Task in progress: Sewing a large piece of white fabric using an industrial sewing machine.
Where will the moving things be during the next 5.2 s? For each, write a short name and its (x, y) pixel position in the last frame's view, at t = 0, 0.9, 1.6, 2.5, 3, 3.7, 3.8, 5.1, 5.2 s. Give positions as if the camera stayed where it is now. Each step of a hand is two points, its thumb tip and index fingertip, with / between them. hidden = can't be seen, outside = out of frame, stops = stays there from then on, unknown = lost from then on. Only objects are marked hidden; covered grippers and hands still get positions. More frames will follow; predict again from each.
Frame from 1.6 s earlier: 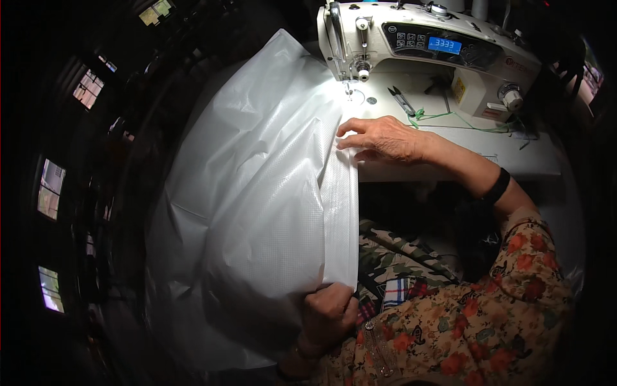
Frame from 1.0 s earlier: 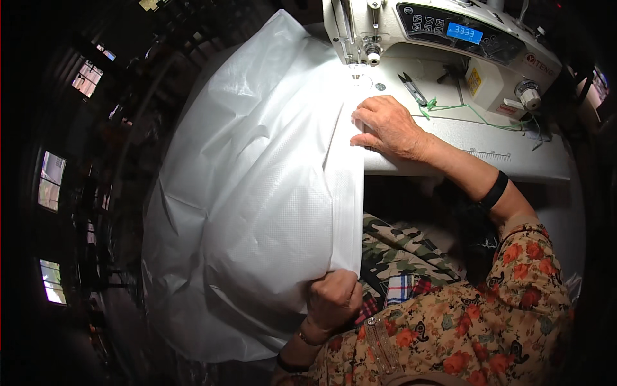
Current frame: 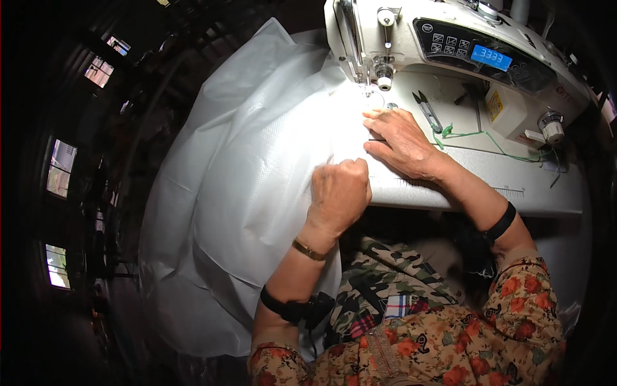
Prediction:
large white woven fabric: (246, 193) (245, 190) (235, 179) (244, 178) stops
left hand: (360, 173)/(354, 180) (364, 161)/(360, 172) (362, 165)/(358, 171) (356, 165)/(354, 166) (361, 133)/(356, 137) (359, 153)/(360, 149) (359, 153)/(360, 149) (360, 136)/(360, 135) (361, 135)/(360, 135)
right hand: (369, 147)/(369, 126) (379, 129)/(370, 124) (375, 133)/(368, 130) (375, 137)/(367, 131) (378, 133)/(369, 126) (380, 129)/(370, 121) (380, 130)/(370, 121) (375, 136)/(372, 123) (374, 137)/(372, 123)

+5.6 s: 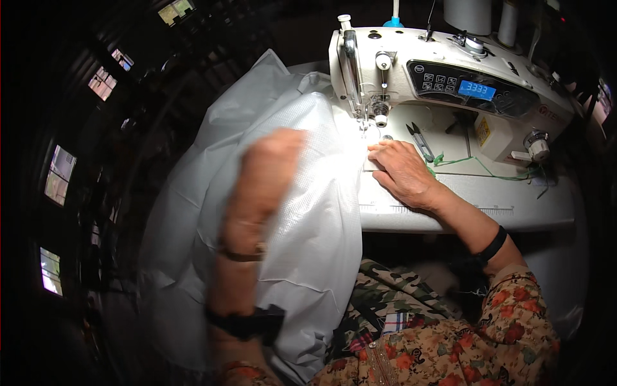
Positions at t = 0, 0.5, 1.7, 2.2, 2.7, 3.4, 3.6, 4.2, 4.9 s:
large white woven fabric: (275, 222) (255, 219) (232, 266) (232, 242) (195, 257) (201, 296) (250, 255) (249, 247) (244, 268)
left hand: (297, 147)/(298, 138) (206, 188)/(214, 189) (374, 341)/(378, 329) (286, 351)/(276, 343) outside/(169, 375) (85, 329)/(83, 320) (265, 316)/(251, 300) (326, 309)/(319, 294) (213, 250)/(216, 250)
right hand: (376, 174)/(373, 157) (368, 176)/(364, 160) (320, 286)/(315, 277) (235, 295)/(230, 294) (273, 287)/(275, 248) (289, 354)/(281, 353) (316, 308)/(306, 303) (315, 304)/(306, 296) (345, 277)/(345, 264)

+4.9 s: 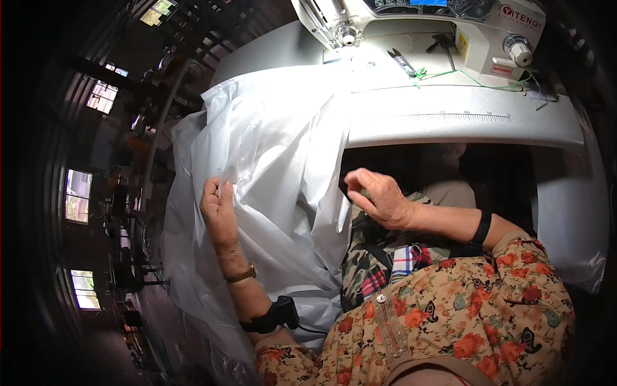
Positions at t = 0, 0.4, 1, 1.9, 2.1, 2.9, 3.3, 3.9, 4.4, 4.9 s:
large white woven fabric: (255, 198) (261, 186) (267, 180) (271, 177) (266, 183) (273, 198) (272, 209) (278, 206) (281, 205) (277, 208)
left hand: (225, 183)/(229, 184) (238, 195)/(238, 199) (242, 201)/(244, 201) (284, 224)/(283, 221) (292, 225)/(291, 220) (275, 213)/(276, 210) (314, 228)/(319, 230) (326, 229)/(320, 210) (354, 226)/(345, 219) (345, 210)/(346, 212)
right hand: (351, 196)/(349, 182) (344, 196)/(351, 185) (361, 85)/(361, 82) (362, 65)/(361, 61) (360, 84)/(363, 79) (421, 224)/(422, 216) (355, 241)/(349, 233) (352, 204)/(350, 199) (356, 299)/(347, 286) (365, 238)/(369, 232)

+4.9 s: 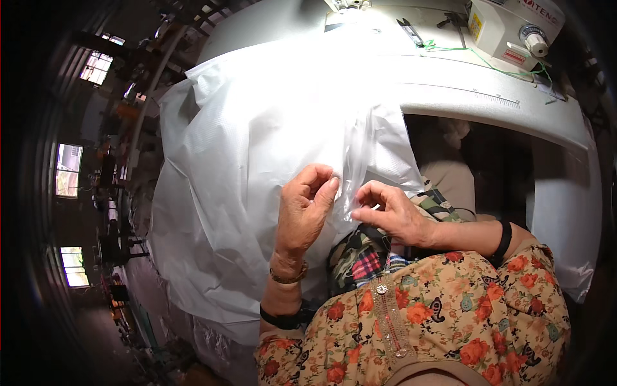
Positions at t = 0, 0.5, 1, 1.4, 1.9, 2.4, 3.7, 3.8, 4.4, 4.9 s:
large white woven fabric: (260, 174) (260, 178) (264, 168) (263, 162) (264, 156) (269, 165) (252, 157) (256, 147) (280, 123) (278, 125)
left hand: (334, 180)/(336, 182) (344, 186)/(344, 189) (340, 182)/(345, 189) (321, 176)/(319, 181) (341, 187)/(336, 187) (373, 188)/(369, 193) (331, 202)/(328, 207) (333, 202)/(328, 206) (335, 173)/(337, 167) (290, 52)/(274, 64)
right hand: (355, 212)/(358, 206) (364, 228)/(370, 229) (345, 243)/(351, 235) (348, 202)/(351, 183) (332, 203)/(337, 201) (395, 185)/(398, 187) (322, 218)/(318, 213) (352, 185)/(349, 172) (366, 104)/(373, 102) (365, 106)/(376, 106)

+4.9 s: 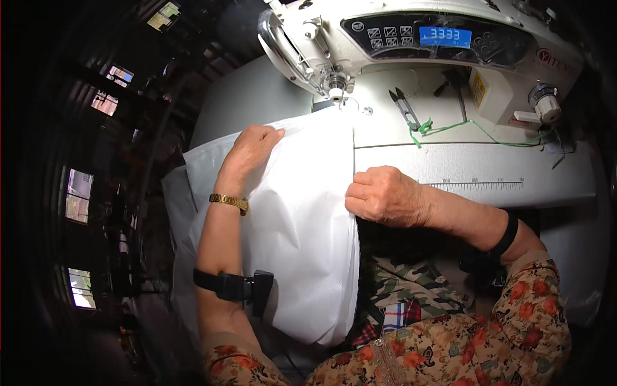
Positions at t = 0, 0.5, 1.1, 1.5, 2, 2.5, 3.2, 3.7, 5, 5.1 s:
large white woven fabric: (275, 222) (274, 229) (259, 229) (261, 233) (263, 229) (263, 236) stops
left hand: (283, 134)/(268, 146) (286, 165)/(266, 174) (320, 133)/(324, 127) (339, 126)/(332, 124) (353, 128)/(341, 135) (349, 131)/(345, 137) (344, 135)/(353, 132) (348, 133)/(357, 131) (344, 135)/(346, 128) (345, 135)/(346, 129)
right hand: (360, 201)/(370, 203) (361, 201)/(373, 202) (362, 204)/(372, 204) (359, 205)/(371, 204) (357, 207)/(369, 206) (359, 211)/(371, 209) (354, 119)/(351, 111) (346, 108)/(359, 111) (362, 127)/(354, 122) (361, 128)/(354, 122)

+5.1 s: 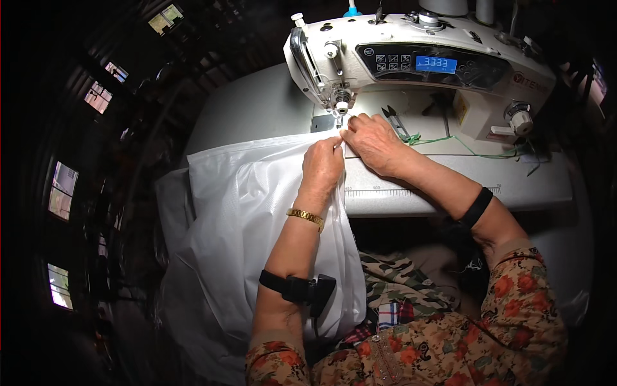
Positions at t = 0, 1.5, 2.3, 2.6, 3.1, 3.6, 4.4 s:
large white woven fabric: (255, 241) (257, 245) (263, 259) (264, 266) (263, 271) (264, 276) (263, 268)
left hand: (339, 147)/(340, 142) (334, 158)/(333, 149) (344, 292)/(341, 291) (346, 294)/(348, 291) (335, 295)/(339, 292) (339, 295)/(340, 290) (321, 281)/(321, 283)
right hand: (355, 141)/(349, 136) (361, 199)/(355, 188) (393, 284)/(391, 280) (376, 285)/(383, 270) (354, 307)/(366, 304) (351, 324)/(356, 329) (336, 315)/(345, 316)

